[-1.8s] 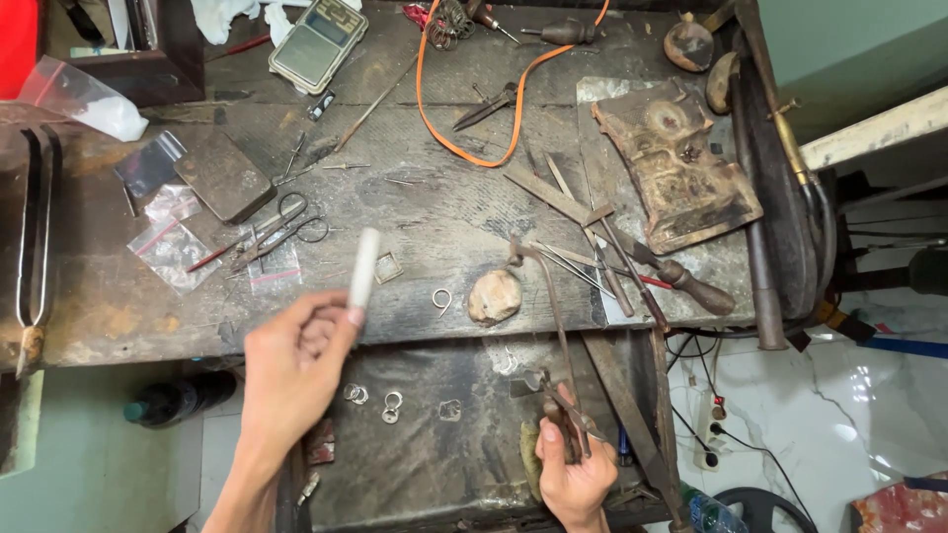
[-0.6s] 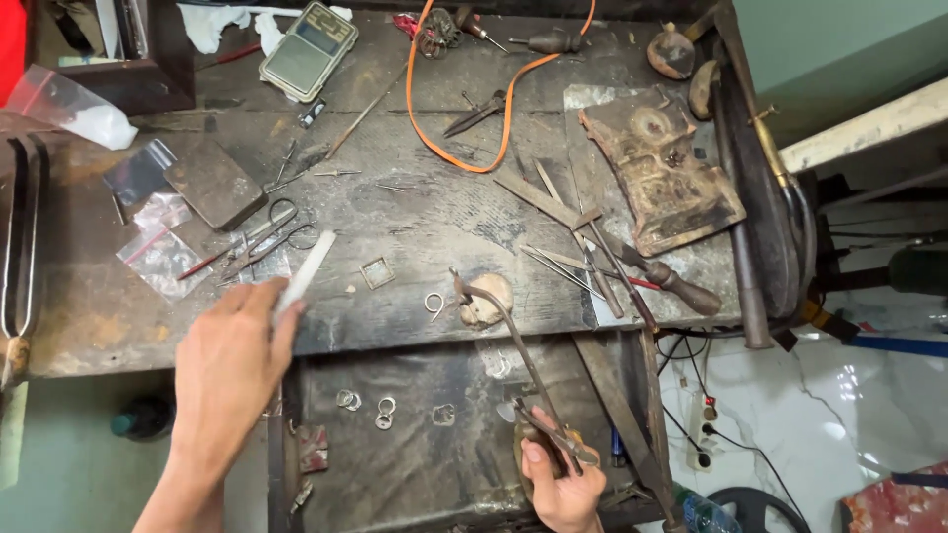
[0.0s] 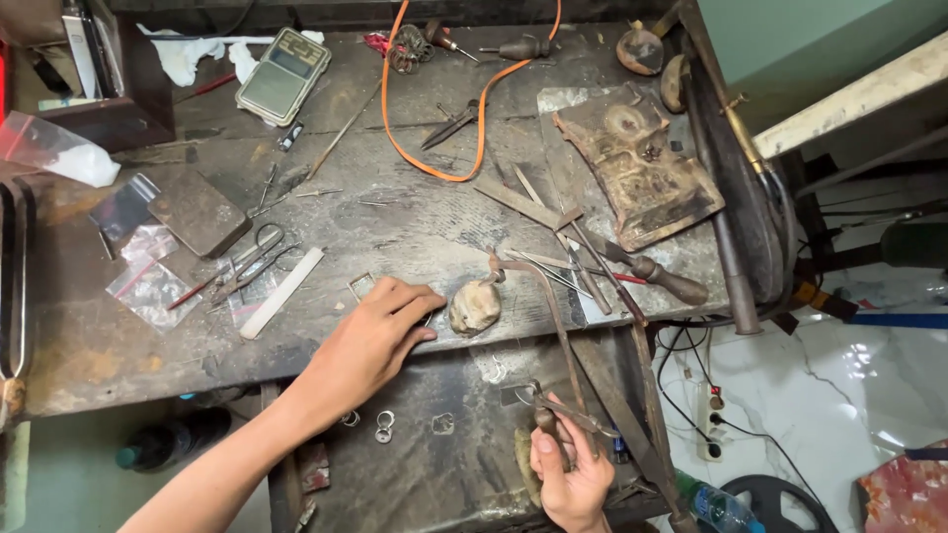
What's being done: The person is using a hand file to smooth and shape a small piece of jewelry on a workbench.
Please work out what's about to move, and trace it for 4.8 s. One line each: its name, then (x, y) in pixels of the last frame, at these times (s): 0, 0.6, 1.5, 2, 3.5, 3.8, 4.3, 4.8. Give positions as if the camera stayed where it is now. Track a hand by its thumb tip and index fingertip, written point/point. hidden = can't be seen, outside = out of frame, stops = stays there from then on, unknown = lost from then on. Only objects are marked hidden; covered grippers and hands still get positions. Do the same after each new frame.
jeweler's saw with wooden handle: (555, 352) (555, 346) (517, 312) (532, 307) (513, 299) (510, 297) (512, 301) (511, 291)
small silver ring: (431, 314) (486, 277) stops
left hand: (435, 330)/(443, 305) (490, 283)/(483, 278) (473, 286)/(471, 286) (470, 283)/(467, 281) (475, 285)/(471, 283) (475, 285)/(465, 286) stops
right hand: (544, 437)/(554, 399) (545, 433)/(555, 395) (521, 396)/(526, 368) (528, 393)/(533, 368) (515, 387)/(522, 358) (514, 384)/(518, 354) (517, 389)/(520, 359) (513, 381)/(516, 351)

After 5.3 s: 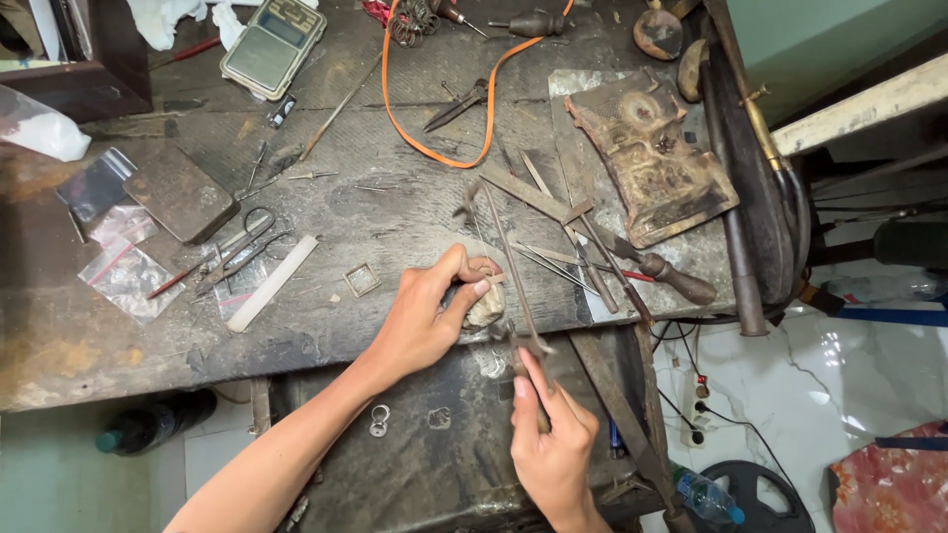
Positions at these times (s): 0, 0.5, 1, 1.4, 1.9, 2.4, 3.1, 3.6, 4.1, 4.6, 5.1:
jeweler's saw with wooden handle: (518, 292) (522, 310) (528, 323) (528, 324) (529, 326) (524, 300) (523, 317) (592, 329) (583, 325) (545, 310) (522, 301)
left hand: (484, 282)/(468, 288) (484, 281)/(468, 287) (483, 280)/(473, 285) (482, 281)/(468, 285) (485, 282)/(473, 282) (487, 283)/(465, 288) (486, 283)/(465, 286) (478, 285)/(476, 289) (487, 280)/(488, 258) (479, 283)/(497, 272) (474, 280)/(469, 284)
right hand: (522, 385)/(524, 353) (525, 400)/(527, 367) (532, 412)/(535, 380) (532, 413)/(533, 381) (530, 414)/(534, 382) (525, 392)/(527, 361) (530, 404)/(531, 376) (571, 412)/(578, 391) (564, 409)/(571, 387) (539, 403)/(546, 375) (522, 393)/(526, 362)

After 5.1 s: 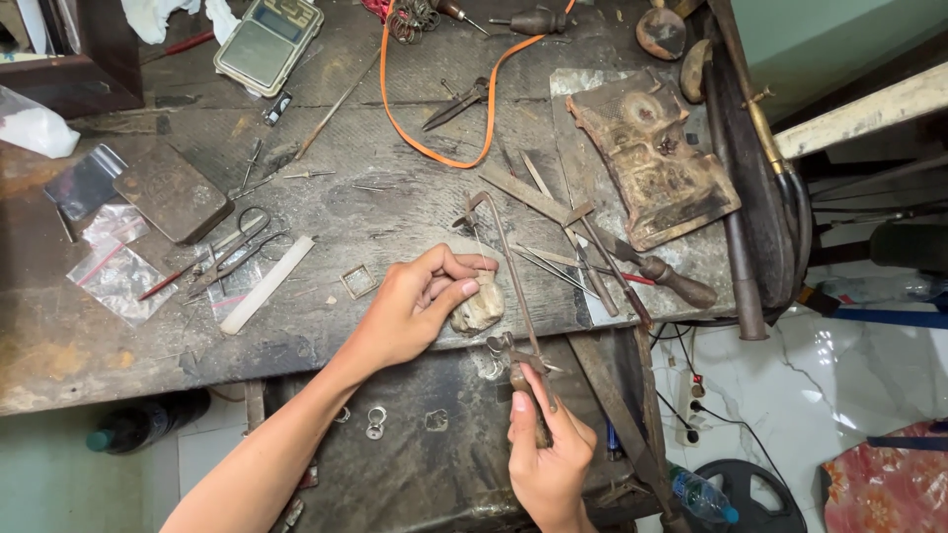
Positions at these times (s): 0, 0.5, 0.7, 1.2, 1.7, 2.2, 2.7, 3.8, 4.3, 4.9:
jeweler's saw with wooden handle: (521, 305) (513, 304) (514, 303) (522, 341) (513, 310) (514, 303) (519, 332) (514, 309) (521, 338) (514, 311)
right hand: (521, 399)/(525, 367) (511, 396)/(513, 364) (511, 397)/(514, 365) (520, 430)/(524, 401) (512, 402)/(515, 369) (508, 399)/(511, 367) (510, 429)/(516, 393) (503, 406)/(507, 371) (505, 430)/(511, 397) (496, 409)/(505, 376)

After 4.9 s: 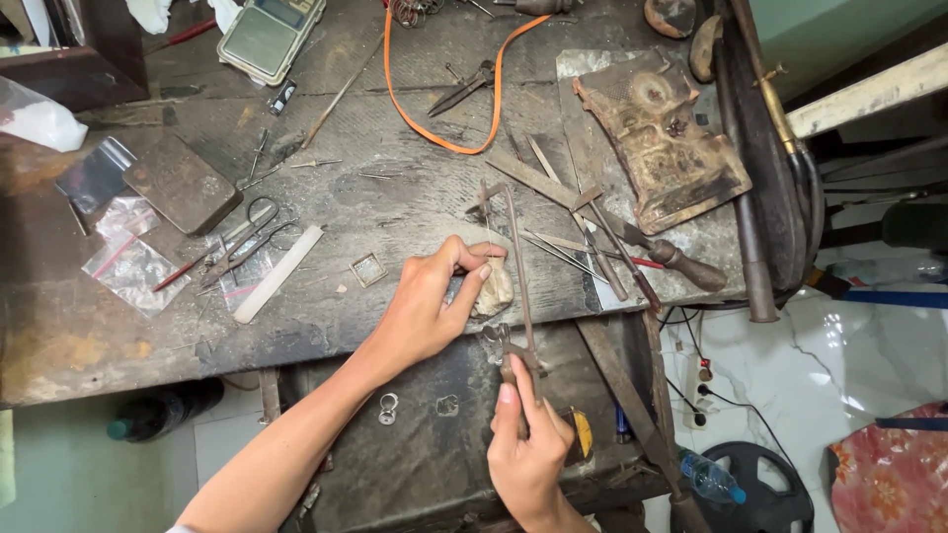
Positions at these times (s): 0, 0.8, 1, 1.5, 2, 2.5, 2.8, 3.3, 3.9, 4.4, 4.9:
jeweler's saw with wooden handle: (523, 296) (571, 315) (568, 308) (522, 300) (510, 291) (499, 295) (497, 314) (493, 296) (495, 326) (499, 322) (494, 298)
right hand: (506, 393)/(515, 361) (539, 415)/(554, 385) (547, 405)/(558, 375) (515, 390)/(522, 360) (500, 381)/(509, 350) (492, 378)/(500, 350) (494, 396)/(500, 373) (493, 376)/(496, 350) (493, 409)/(498, 393) (497, 403)/(503, 378) (495, 381)/(497, 354)

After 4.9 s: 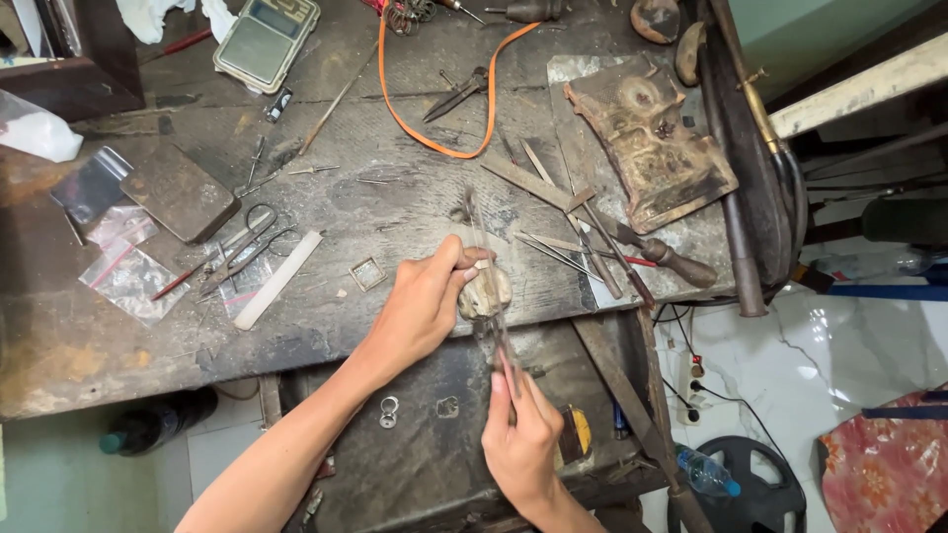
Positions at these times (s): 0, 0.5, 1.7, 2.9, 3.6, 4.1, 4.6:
jeweler's saw with wooden handle: (493, 299) (493, 298) (495, 309) (501, 323) (501, 323) (496, 308) (500, 320)
right hand: (496, 381)/(497, 354) (491, 380)/(497, 351) (501, 391)/(502, 365) (503, 404)/(506, 376) (501, 401)/(502, 377) (495, 388)/(498, 359) (502, 400)/(506, 372)

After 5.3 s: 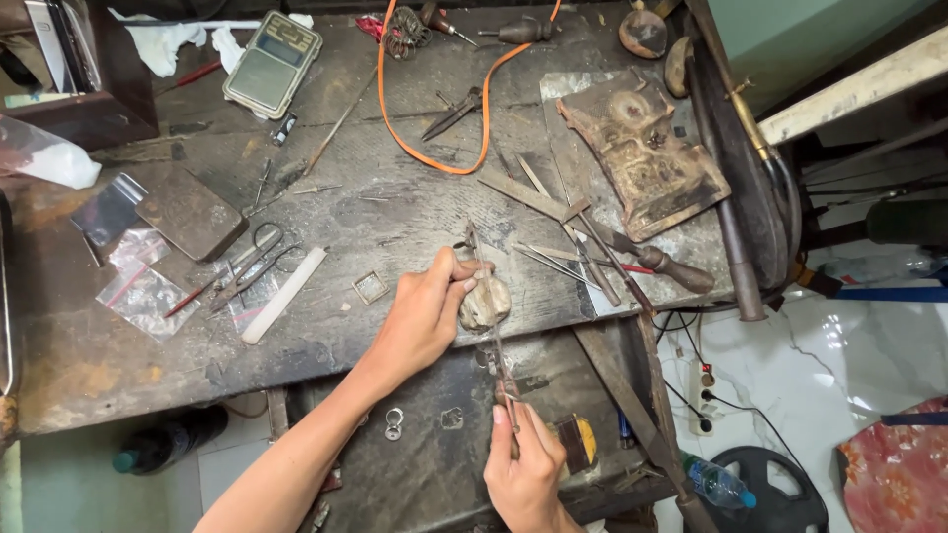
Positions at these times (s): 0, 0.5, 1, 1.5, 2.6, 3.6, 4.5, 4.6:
jeweler's saw with wooden handle: (496, 336) (500, 331) (545, 319) (587, 314) (558, 323) (529, 298) (498, 316) (496, 317)
small silver ring: (483, 274) (483, 274) (483, 273) (441, 295) (482, 274) (475, 269) (482, 275) (482, 276)
left hand: (465, 281)/(458, 284) (466, 283)/(458, 286) (474, 288)/(465, 294) (449, 317)/(456, 309) (480, 279)/(485, 273) (485, 278)/(470, 269) (478, 284)/(469, 291) (478, 285)/(468, 291)
right hand: (500, 412)/(501, 396) (509, 408)/(510, 384) (544, 403)/(549, 376) (573, 403)/(583, 376) (554, 411)/(558, 381) (523, 389)/(530, 355) (513, 391)/(522, 369) (513, 390)/(515, 369)

